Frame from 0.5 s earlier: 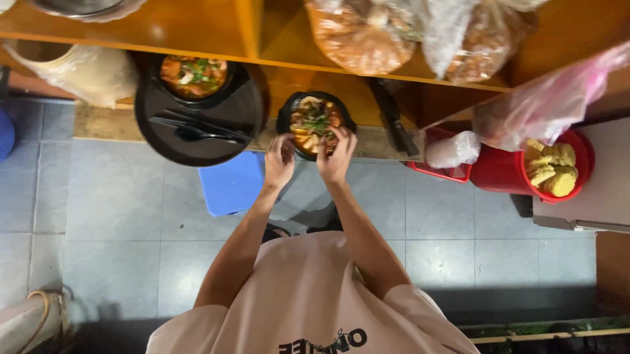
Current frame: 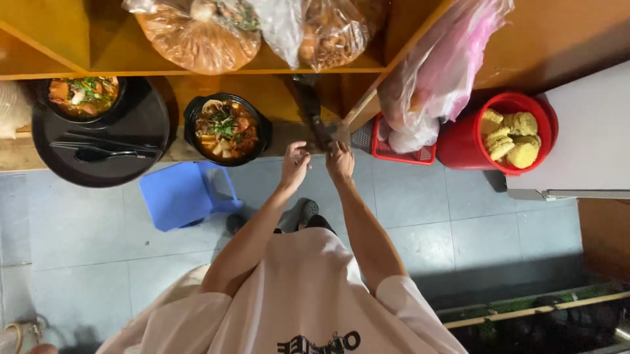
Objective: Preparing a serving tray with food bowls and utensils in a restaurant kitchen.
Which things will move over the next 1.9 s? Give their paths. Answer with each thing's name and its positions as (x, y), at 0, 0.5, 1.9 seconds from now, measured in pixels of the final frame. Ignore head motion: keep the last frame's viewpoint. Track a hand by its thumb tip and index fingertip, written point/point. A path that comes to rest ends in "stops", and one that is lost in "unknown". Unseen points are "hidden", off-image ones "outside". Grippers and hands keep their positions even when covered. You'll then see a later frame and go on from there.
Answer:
long dark-handled metal utensil: (314, 115) (337, 125) (327, 152)
left hand: (309, 155)/(304, 144) (323, 175)/(324, 173) (332, 122)/(320, 116)
right hand: (326, 156)/(331, 142) (326, 167)/(348, 147) (329, 190)/(324, 188)

